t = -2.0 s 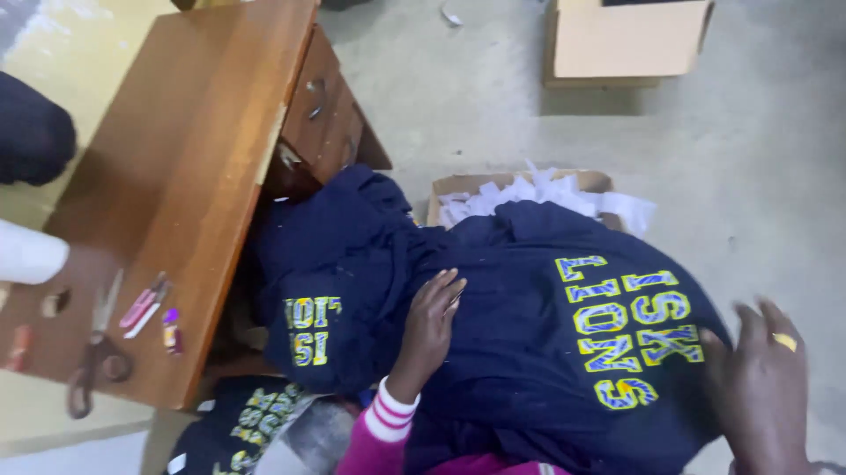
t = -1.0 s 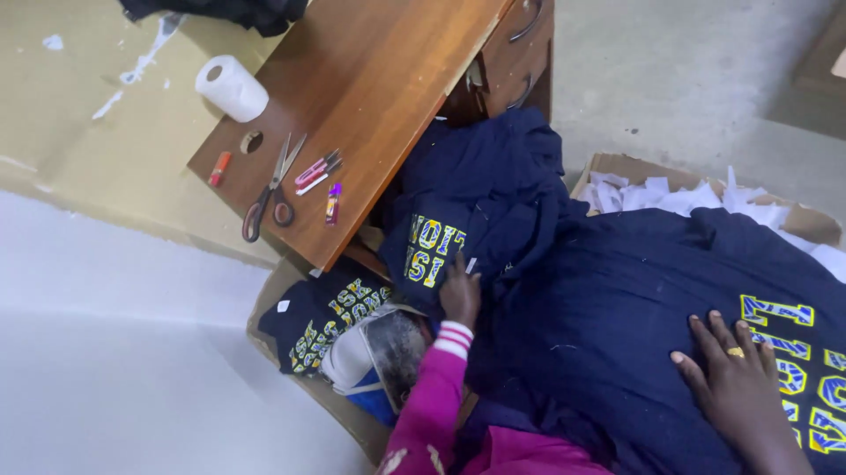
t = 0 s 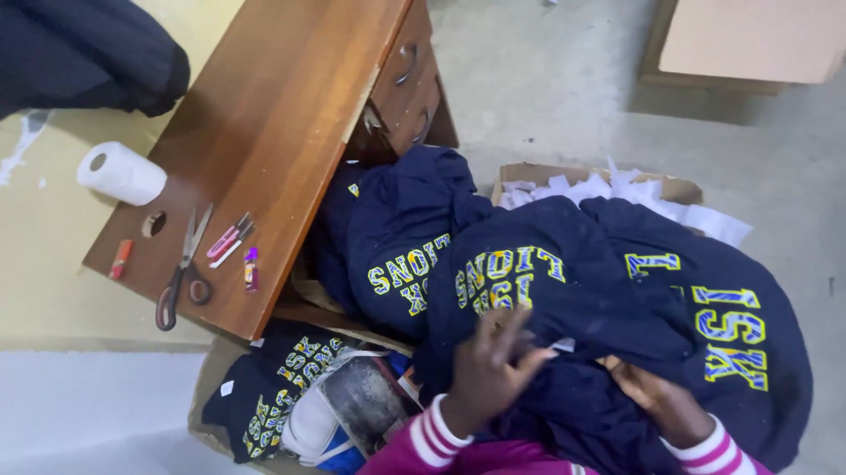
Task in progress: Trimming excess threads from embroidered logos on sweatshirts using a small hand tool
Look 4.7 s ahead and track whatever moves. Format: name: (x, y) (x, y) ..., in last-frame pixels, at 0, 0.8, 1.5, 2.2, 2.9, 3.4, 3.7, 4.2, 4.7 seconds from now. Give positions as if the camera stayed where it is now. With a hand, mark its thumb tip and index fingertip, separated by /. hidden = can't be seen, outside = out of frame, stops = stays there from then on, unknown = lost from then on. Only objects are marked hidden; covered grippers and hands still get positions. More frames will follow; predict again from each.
navy sweatshirt with embroidered ISK LIONS logo: (542, 310) (636, 322) (634, 325) (639, 303) (635, 310) (640, 308) stops
small metal thread snips: (542, 319) (689, 422) (681, 448) (661, 423) (634, 337) (628, 336) (643, 338) (645, 332) (641, 326)
left hand: (551, 355)/(528, 306) (707, 446)/(711, 416) (684, 471)/(693, 474) (651, 414)/(686, 405) (622, 351)/(638, 323) (621, 341)/(645, 324) (635, 341)/(657, 334) (631, 335)/(654, 319) (629, 334)/(648, 316)
right hand: (635, 372)/(613, 354) (736, 359)/(678, 342) (686, 396)/(652, 396) (705, 352)/(672, 338) (708, 349)/(683, 331) (708, 347)/(691, 334) (702, 353)/(688, 339) stops

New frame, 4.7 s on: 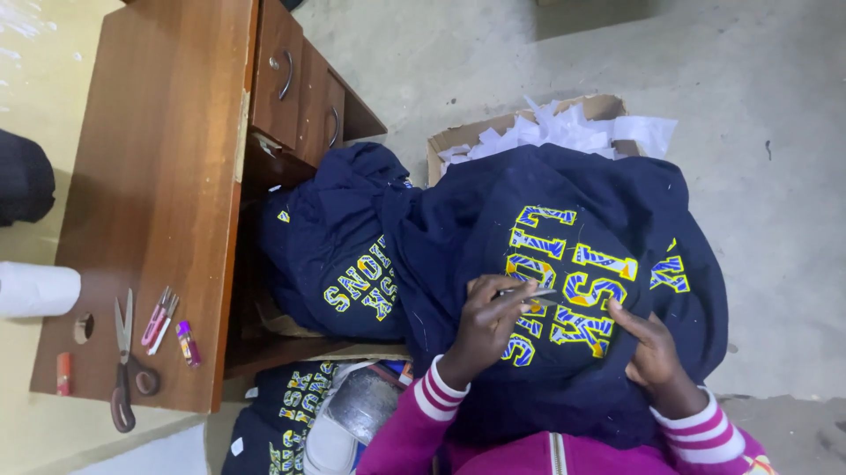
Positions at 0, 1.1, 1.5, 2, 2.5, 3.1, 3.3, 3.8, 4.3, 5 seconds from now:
small metal thread snips: (537, 294) (540, 301) (539, 298) (539, 291) (542, 291) (553, 312) (551, 314) (565, 307) stops
left hand: (529, 305)/(539, 283) (530, 303)/(543, 291) (529, 302)/(542, 289) (530, 298)/(544, 282) (534, 297)/(548, 278) (543, 324)/(556, 298) (543, 328)/(552, 299) (551, 320)/(564, 302) (555, 320)/(568, 306) (562, 324)/(576, 310)
right hand: (611, 299)/(600, 283) (615, 295)/(599, 286) (614, 295)/(600, 285) (609, 298)/(600, 283) (611, 298)/(601, 285) (597, 348)/(575, 302) (608, 363)/(588, 328) (619, 323)/(600, 305) (619, 322)/(599, 307) (626, 326)/(595, 326)

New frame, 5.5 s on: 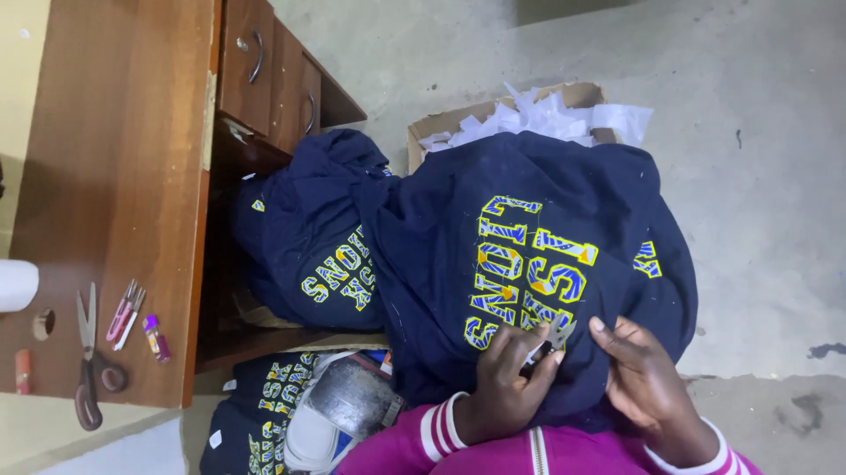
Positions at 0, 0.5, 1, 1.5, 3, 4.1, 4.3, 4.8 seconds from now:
navy sweatshirt with embroidered ISK LIONS logo: (516, 264) (510, 262) (510, 261) (539, 254) (519, 253) (510, 261) stops
small metal thread snips: (550, 343) (548, 342) (543, 332) (555, 304) (546, 321) (562, 321) stops
left hand: (556, 357)/(547, 328) (552, 361)/(549, 336) (548, 347)/(546, 322) (558, 324)/(556, 292) (528, 331)/(544, 317) (564, 331)/(558, 303) (564, 335)/(563, 309) (564, 337)/(565, 310)
right hand: (597, 326)/(574, 327) (587, 324)/(560, 315) (594, 322)/(572, 310) (605, 351)/(593, 319) (587, 324)/(573, 322) (610, 305)/(599, 281) (611, 306)/(598, 287) (611, 314)/(606, 299)

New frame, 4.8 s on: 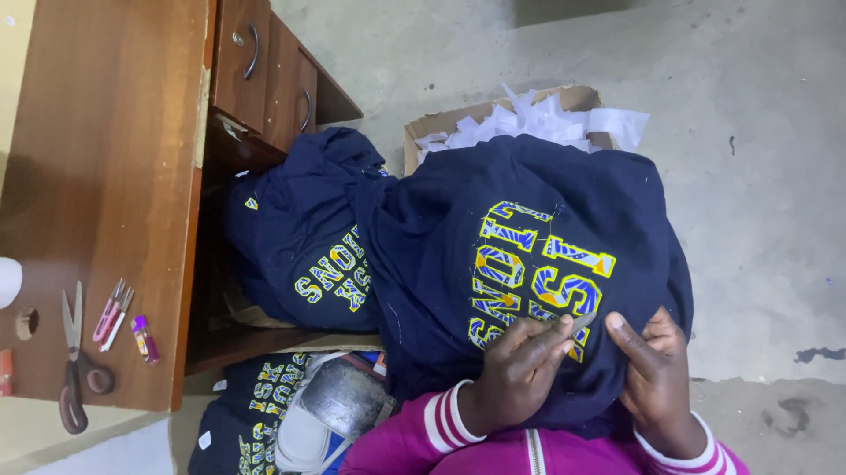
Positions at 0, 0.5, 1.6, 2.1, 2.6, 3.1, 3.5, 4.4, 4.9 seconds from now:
navy sweatshirt with embroidered ISK LIONS logo: (516, 268) (514, 273) (524, 277) stops
small metal thread snips: (572, 327) (564, 322) (564, 294) (577, 302) (577, 302) (571, 301) (569, 303) (572, 299) (547, 287)
left hand: (567, 345)/(570, 318) (564, 341)/(563, 309) (549, 303)/(572, 303) (549, 299)/(579, 299) (548, 300)/(575, 303) (543, 300)/(572, 304) (544, 302)/(571, 302) (549, 307)/(572, 302) (536, 304)/(548, 279)
right hand: (614, 323)/(610, 308) (614, 331)/(614, 303) (607, 315)/(607, 281) (613, 325)/(617, 291) (614, 327)/(615, 296) (614, 327)/(615, 299) (612, 327)/(614, 298) (612, 329)/(612, 303) (620, 329)/(617, 298)

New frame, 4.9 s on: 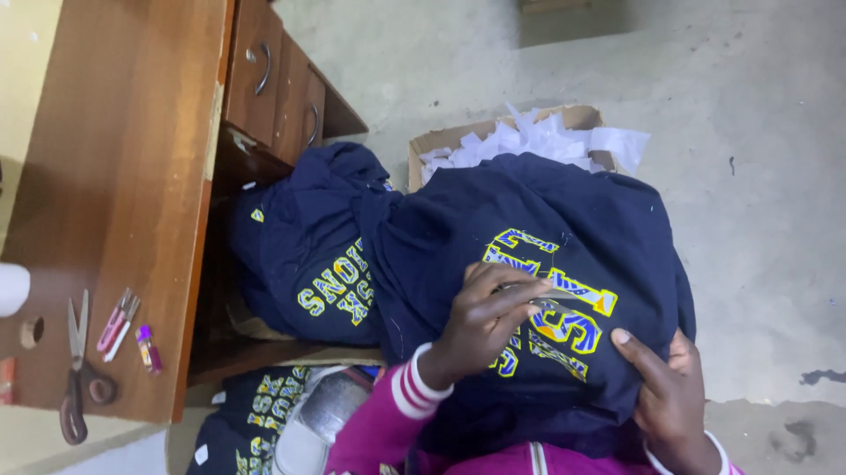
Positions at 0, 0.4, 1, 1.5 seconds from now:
small metal thread snips: (549, 296) (550, 320) (534, 298) (539, 300)
left hand: (538, 311)/(551, 287) (545, 338)/(558, 314) (531, 317)/(530, 290) (522, 314)/(535, 294)
right hand: (619, 339)/(616, 308) (650, 325)/(603, 290) (602, 349)/(584, 336) (590, 341)/(585, 325)

